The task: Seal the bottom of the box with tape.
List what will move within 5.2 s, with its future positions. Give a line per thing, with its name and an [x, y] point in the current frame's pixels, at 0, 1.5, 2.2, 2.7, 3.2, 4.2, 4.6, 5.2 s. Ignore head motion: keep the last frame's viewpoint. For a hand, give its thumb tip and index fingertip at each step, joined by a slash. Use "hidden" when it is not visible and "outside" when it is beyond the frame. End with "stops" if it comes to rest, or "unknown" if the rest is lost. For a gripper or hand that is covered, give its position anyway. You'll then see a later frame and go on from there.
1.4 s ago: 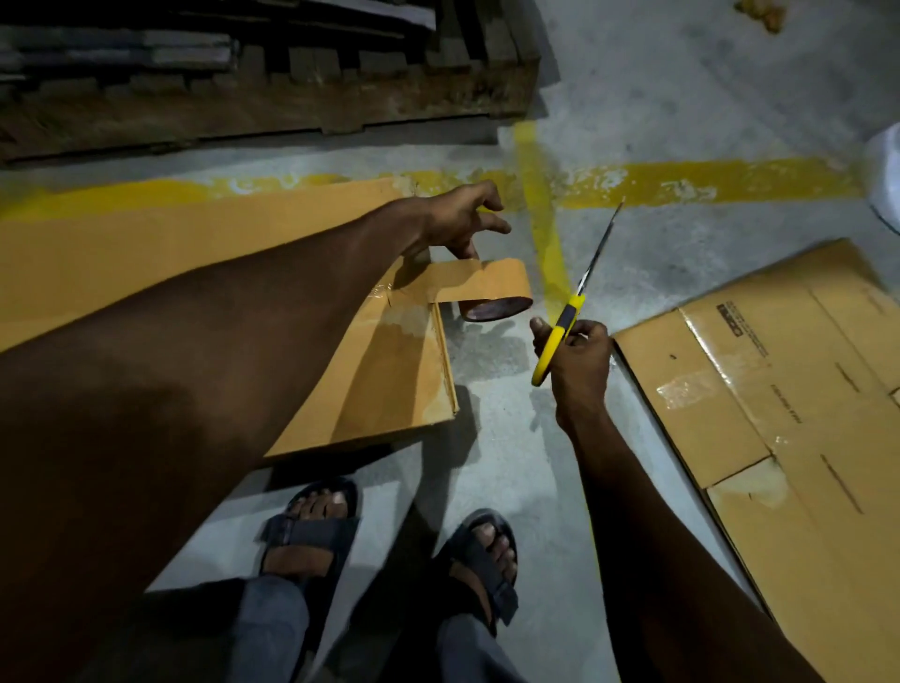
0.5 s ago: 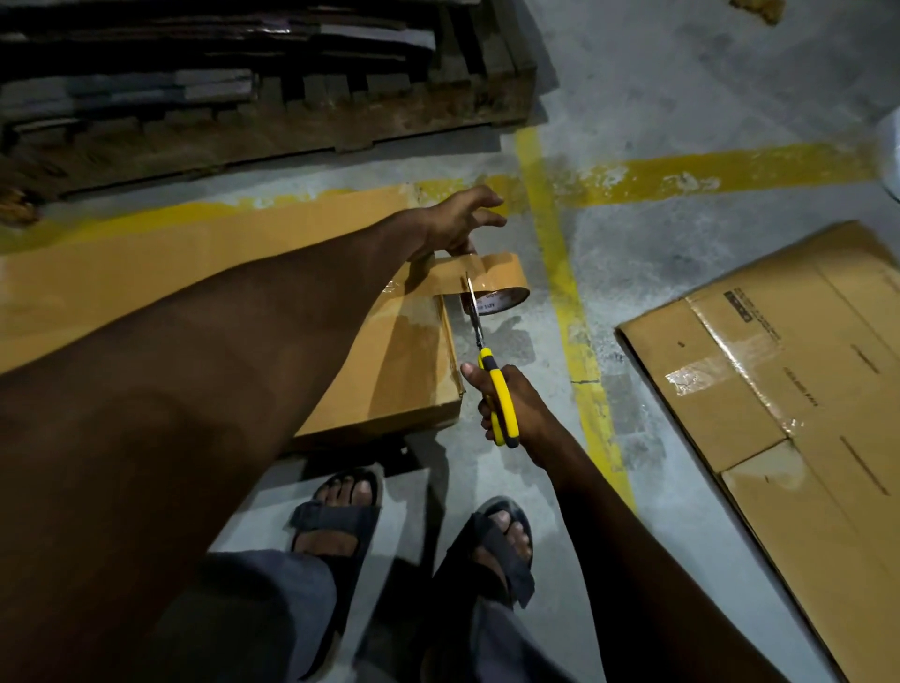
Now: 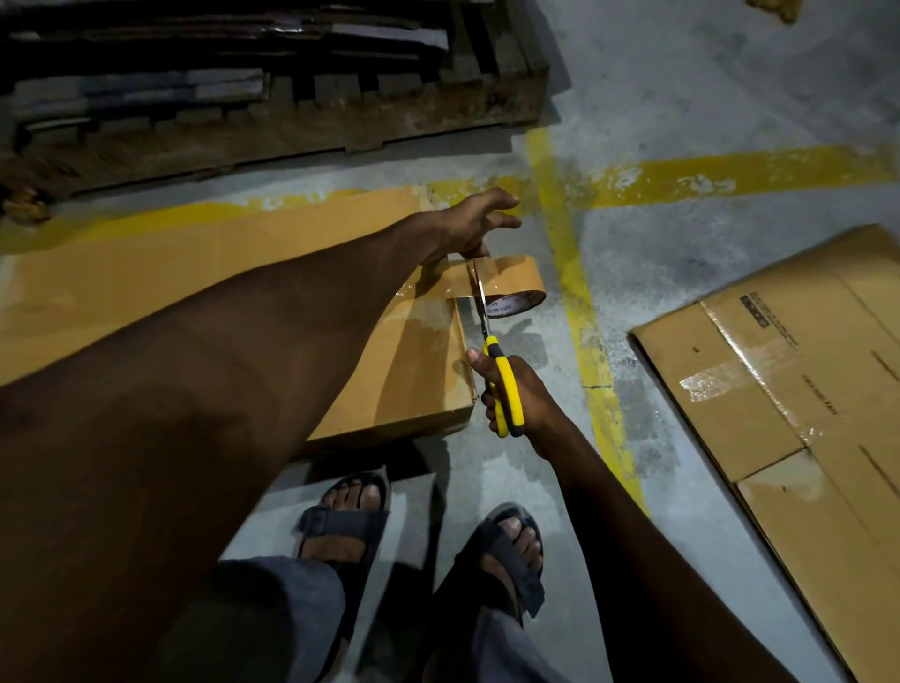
roll of brown packing tape: [510, 287] [151, 167] [0, 246] outside outside [251, 247] [113, 319] [166, 204]
yellow-handled scissors: [492, 345] [394, 295] [489, 276] stops
assembled cardboard box: [232, 256] [232, 256] [232, 256] [232, 256] [238, 320] [482, 295] stops
left hand: [499, 217]/[506, 206] [234, 133]/[270, 175] [107, 271]/[129, 255] outside [32, 330]/[41, 351] [115, 255]/[136, 188] [59, 355]/[94, 328] [127, 214]/[139, 188]
right hand: [463, 355]/[493, 376] [390, 342]/[417, 326] [373, 306]/[406, 292] [381, 293]/[437, 267] [421, 285]/[483, 262] [250, 254]/[261, 239] [122, 337]/[99, 265] [170, 228]/[206, 176]

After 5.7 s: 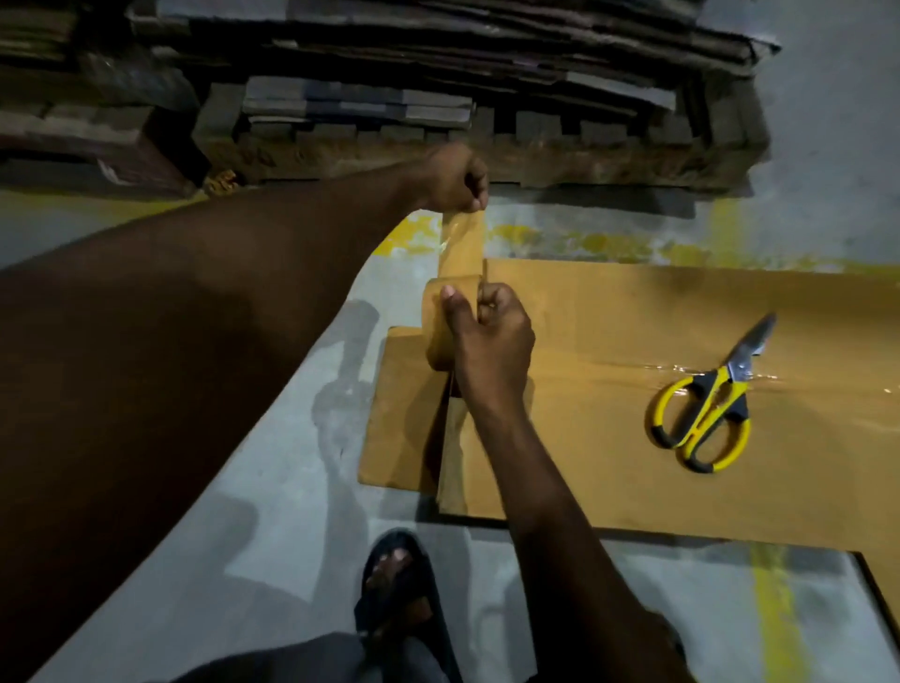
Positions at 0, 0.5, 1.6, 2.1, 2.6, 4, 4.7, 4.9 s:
roll of brown packing tape: [447, 323] [451, 325] [456, 383] [456, 395] [441, 427] [418, 567] [417, 565] [418, 559]
left hand: [466, 210]/[478, 210] [476, 243]/[484, 245] [493, 261]/[482, 253] [423, 425]/[433, 425] [438, 454]/[420, 451] [413, 549]/[419, 554] [415, 557]/[414, 586] [414, 548]/[417, 576]
right hand: [452, 293]/[464, 304] [461, 308]/[471, 307] [465, 380]/[481, 418] [460, 413]/[475, 438] [469, 522]/[478, 446] [450, 510]/[473, 417] [449, 370]/[457, 319] [450, 318]/[462, 273]

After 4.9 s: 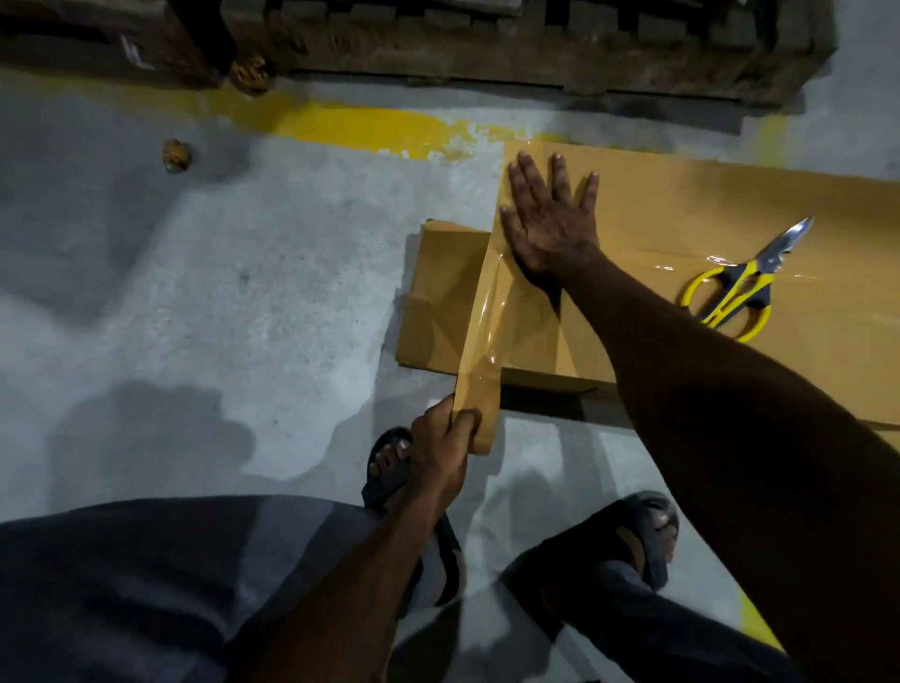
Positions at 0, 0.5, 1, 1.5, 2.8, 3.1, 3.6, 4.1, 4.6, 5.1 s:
roll of brown packing tape: [477, 414] [478, 414] [471, 448] [477, 459] [462, 463] [463, 468] [458, 477] [433, 484] [418, 372] [424, 290]
yellow-handled scissors: [751, 275] [751, 275] [751, 275] [751, 275] [590, 442] [551, 428] [547, 420] [590, 450] [606, 312] [611, 303]
left hand: [474, 403]/[474, 428] [477, 408]/[479, 425] [475, 420]/[468, 440] [490, 426]/[481, 396] [475, 428]/[486, 412] [474, 431]/[484, 414] [479, 446]/[490, 432] [453, 448]/[477, 449] [410, 354]/[479, 341] [416, 275]/[484, 244]
right hand: [508, 208]/[520, 165] [505, 220]/[522, 175] [507, 364]/[517, 303] [652, 338]/[680, 310] [582, 478]/[591, 466] [548, 452]/[581, 456] [549, 460]/[588, 443] [572, 473]/[625, 480] [619, 360]/[632, 347] [487, 377]/[520, 312]

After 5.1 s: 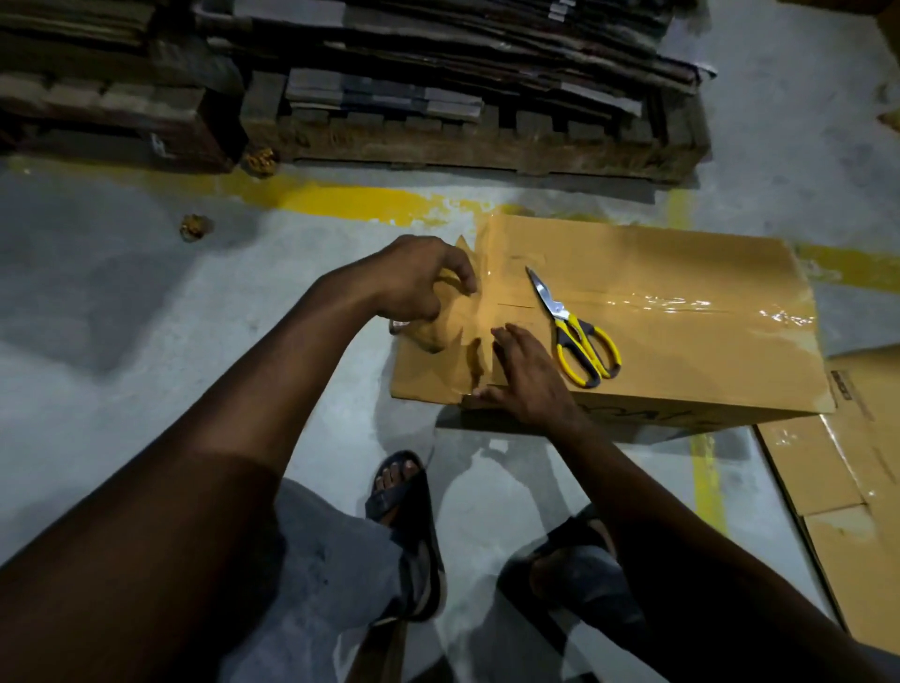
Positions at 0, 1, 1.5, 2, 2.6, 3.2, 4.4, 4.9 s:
roll of brown packing tape: [433, 315] [422, 278] [440, 277] [435, 286] [400, 298] [413, 300] [437, 312] [486, 325]
left hand: [428, 305]/[473, 283] [397, 276]/[436, 244] [422, 275]/[460, 245] [414, 280]/[456, 254] [391, 288]/[434, 259] [408, 289]/[450, 258] [434, 298]/[477, 273] [492, 309]/[534, 282]
right hand: [477, 387]/[497, 337] [481, 246]/[500, 216] [487, 229]/[493, 223] [463, 242]/[482, 249] [459, 403]/[459, 363] [471, 398]/[470, 389] [469, 391]/[462, 369] [556, 346]/[558, 317]

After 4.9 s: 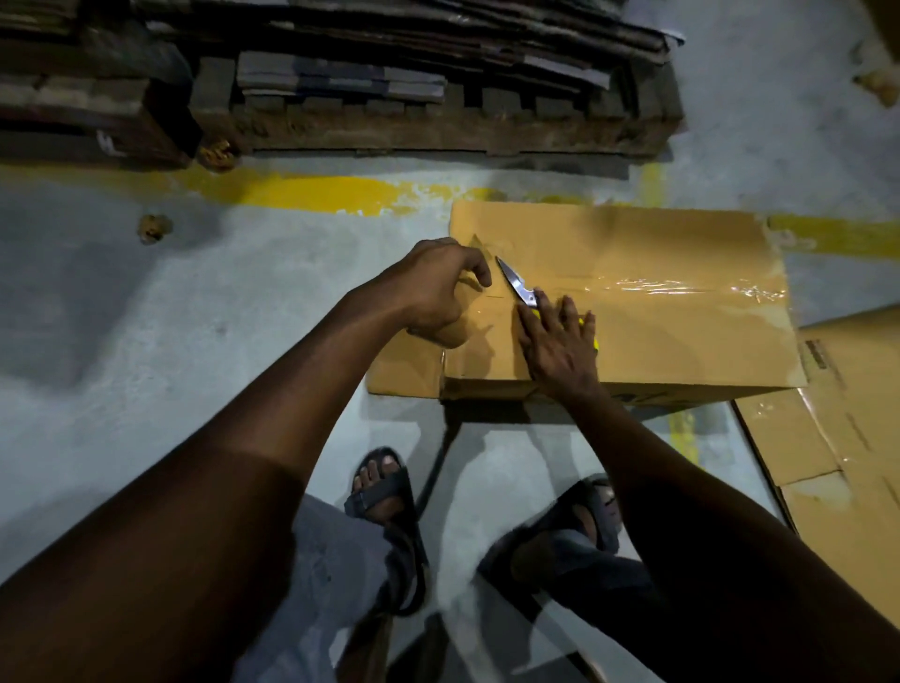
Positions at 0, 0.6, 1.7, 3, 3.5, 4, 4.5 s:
roll of brown packing tape: [444, 321] [578, 315] [587, 310] [616, 251] [619, 316] [633, 325] [635, 362]
assembled cardboard box: [619, 299] [595, 298] [430, 288] stops
left hand: [449, 304]/[492, 274] [576, 326]/[610, 291] [585, 303]/[588, 260] [586, 226]/[584, 233] [585, 221]/[581, 222] [579, 335]/[575, 278] [541, 379]/[575, 334]
right hand: [525, 335]/[528, 304] [712, 311]/[746, 296] [616, 303]/[600, 320] [633, 240]/[630, 256] [636, 301]/[635, 309] [632, 329]/[636, 346] [632, 362]/[632, 377]

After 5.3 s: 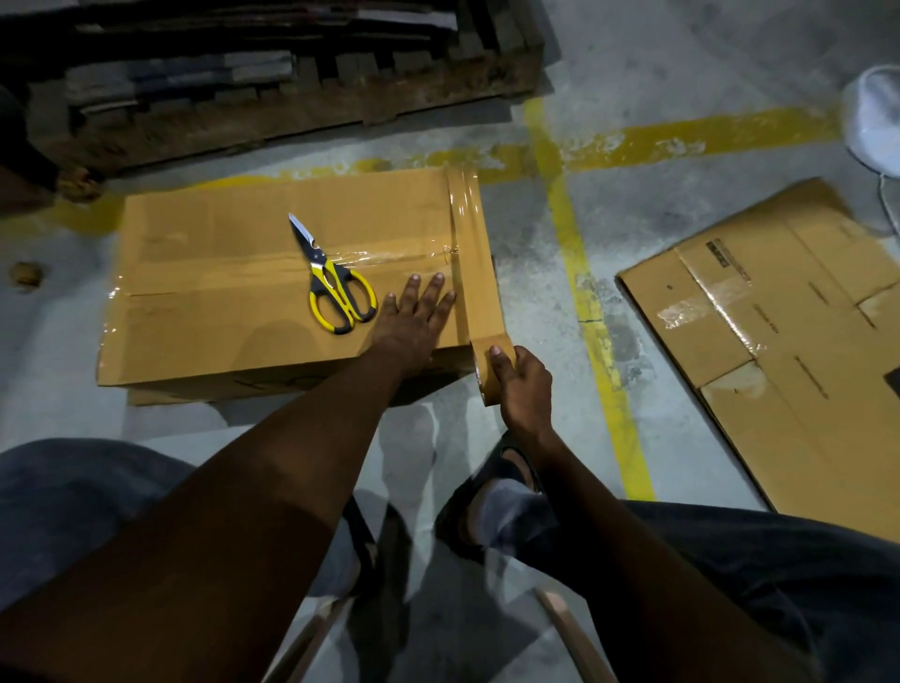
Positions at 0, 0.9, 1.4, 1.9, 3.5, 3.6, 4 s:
left hand: [430, 354]/[445, 287] [484, 325]/[486, 278] [481, 224]/[468, 188] [482, 209]/[464, 170] unknown
right hand: [496, 346]/[496, 371] [493, 349]/[503, 335] [492, 350]/[499, 332] [492, 350]/[499, 331] [492, 361]/[510, 337] [488, 360]/[510, 338] [455, 341]/[464, 301]

